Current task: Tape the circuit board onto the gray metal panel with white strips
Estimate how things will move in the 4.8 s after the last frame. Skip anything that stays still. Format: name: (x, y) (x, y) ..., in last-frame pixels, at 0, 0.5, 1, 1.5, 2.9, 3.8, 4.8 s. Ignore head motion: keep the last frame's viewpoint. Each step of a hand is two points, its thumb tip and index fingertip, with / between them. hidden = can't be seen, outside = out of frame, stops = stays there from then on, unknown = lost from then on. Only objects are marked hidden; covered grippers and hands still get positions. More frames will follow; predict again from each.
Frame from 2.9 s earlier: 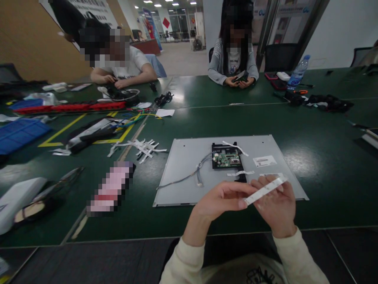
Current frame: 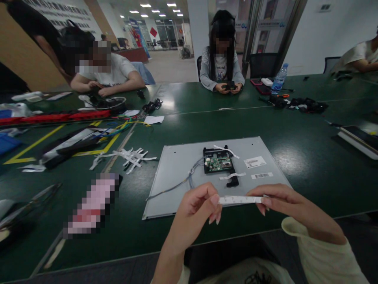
white tape roll: (241, 200) (253, 177) (250, 176) (238, 194) (241, 184) (246, 184) (259, 188)
left hand: (219, 196)/(214, 213) (204, 202)/(209, 204) (247, 194)/(244, 183) (219, 175)/(226, 181) (229, 186)/(229, 174) (241, 206)/(246, 205) (222, 193)/(225, 208)
right hand: (262, 202)/(247, 198) (253, 196)/(244, 182) (251, 196)/(242, 188) (253, 211)/(243, 198) (249, 206)/(236, 199) (250, 203)/(237, 194) (273, 203)/(268, 194)

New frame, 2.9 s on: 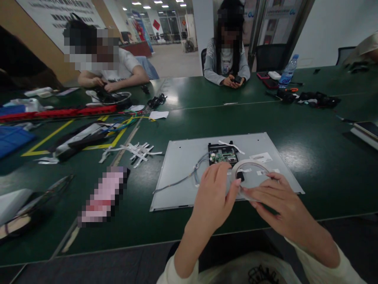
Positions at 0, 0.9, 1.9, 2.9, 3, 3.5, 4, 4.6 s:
white tape roll: (252, 178) (256, 179) (269, 185) (295, 126) (297, 126) (274, 117) stops
white tape strip: hidden hidden hidden (214, 207) (214, 207) (212, 200) (208, 190) (206, 202)
left hand: (235, 181)/(235, 169) (247, 201)/(251, 200) (228, 188)/(231, 202) (213, 193)/(213, 190) (213, 194)/(213, 191) (213, 190)/(207, 184) (212, 187)/(200, 178) (193, 190)/(196, 188)
right hand: (255, 201)/(242, 194) (256, 198)/(243, 189) (279, 199)/(274, 190) (292, 129)/(299, 124) (292, 130)/(297, 127) (266, 128)/(267, 119) (223, 208)/(220, 179) (216, 212)/(210, 209)

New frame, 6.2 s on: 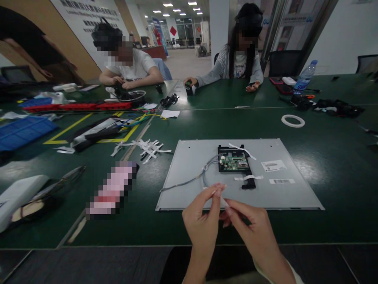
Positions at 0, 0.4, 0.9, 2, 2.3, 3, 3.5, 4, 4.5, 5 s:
white tape strip: (223, 201) (212, 192) (211, 181) (214, 160) (213, 160) (217, 130) (205, 140) stops
left hand: (218, 193)/(222, 189) (203, 177)/(205, 176) (206, 173)/(207, 172) (195, 175)/(202, 162) (194, 172)/(201, 163) (200, 166)/(205, 168) (200, 169)/(203, 170) (199, 164)/(194, 168) (189, 162)/(184, 162) (189, 163)/(189, 149)
right hand: (228, 211)/(218, 201) (231, 214)/(220, 204) (228, 192)/(217, 178) (217, 165)/(212, 161) (217, 166)/(211, 162) (215, 152)/(210, 139) (211, 162)/(207, 157) (212, 161)/(208, 153) stops

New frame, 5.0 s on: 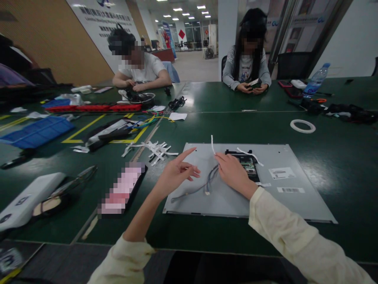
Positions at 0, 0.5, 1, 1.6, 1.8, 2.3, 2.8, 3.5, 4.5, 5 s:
white tape strip: (213, 145) (213, 145) (213, 146) (212, 145) (212, 145) (212, 145) (212, 145) (212, 144) (223, 157) (213, 171)
left hand: (198, 168)/(197, 153) (189, 164)/(184, 175) (166, 151)/(156, 163) (160, 150)/(160, 151) (159, 150)/(161, 151) (159, 150)/(159, 150) (158, 151)/(158, 149) (155, 151)/(158, 145) (211, 181)/(217, 173) (206, 180)/(214, 166)
right hand: (219, 165)/(214, 157) (220, 166)/(214, 157) (219, 166)/(214, 157) (219, 166)/(214, 156) (219, 166)/(214, 157) (219, 166)/(214, 156) (219, 166)/(214, 157) (219, 166)/(213, 157) (225, 170)/(221, 163) (214, 183)/(211, 176)

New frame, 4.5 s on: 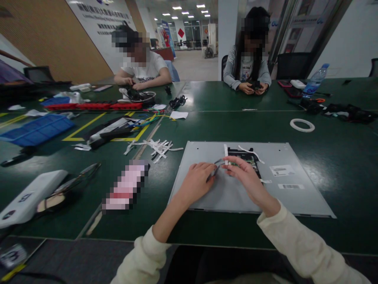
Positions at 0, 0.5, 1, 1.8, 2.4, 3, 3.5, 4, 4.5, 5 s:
white tape strip: (226, 154) (215, 168) (218, 158) (218, 162) (215, 168) stops
gray cable bundle: (213, 170) (208, 171) (208, 169) (209, 169) (211, 166) (220, 162) (229, 161) (233, 176) stops
left hand: (214, 178)/(219, 170) (209, 176)/(216, 163) (210, 176)/(214, 160) (209, 177)/(215, 159) (209, 177)/(218, 162) (212, 174)/(220, 166) (216, 181)/(223, 168) (216, 176)/(223, 169) (216, 177)/(218, 159) (216, 171)/(213, 153)
right hand: (228, 166)/(223, 160) (217, 179)/(214, 172) (220, 170)/(216, 161) (222, 172)/(218, 163) (217, 179)/(214, 172) (223, 175)/(217, 174) (251, 211)/(237, 208) (289, 231)/(269, 223) (291, 220)/(276, 212) (271, 203)/(272, 183)

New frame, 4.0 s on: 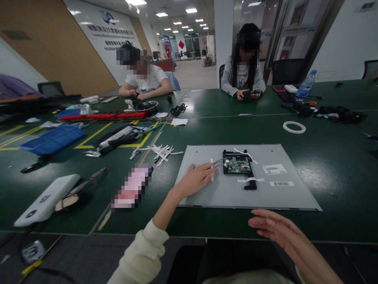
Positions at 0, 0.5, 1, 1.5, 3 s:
white tape strip: (212, 170) (211, 169) (211, 169) (211, 169) (288, 150)
gray metal panel with circuit board: (238, 174) (238, 174) (238, 174) (238, 174) (318, 173)
gray cable bundle: (217, 163) (217, 163) (217, 163) (217, 163) (275, 142)
left hand: (211, 176)/(218, 170) (213, 178)/(214, 161) (212, 172)/(210, 155) (207, 167)/(204, 153) (193, 190)/(195, 182)
right hand: (270, 218)/(256, 214) (274, 210)/(264, 206) (262, 199)/(262, 181) (258, 205)/(253, 178) (294, 197)/(310, 182)

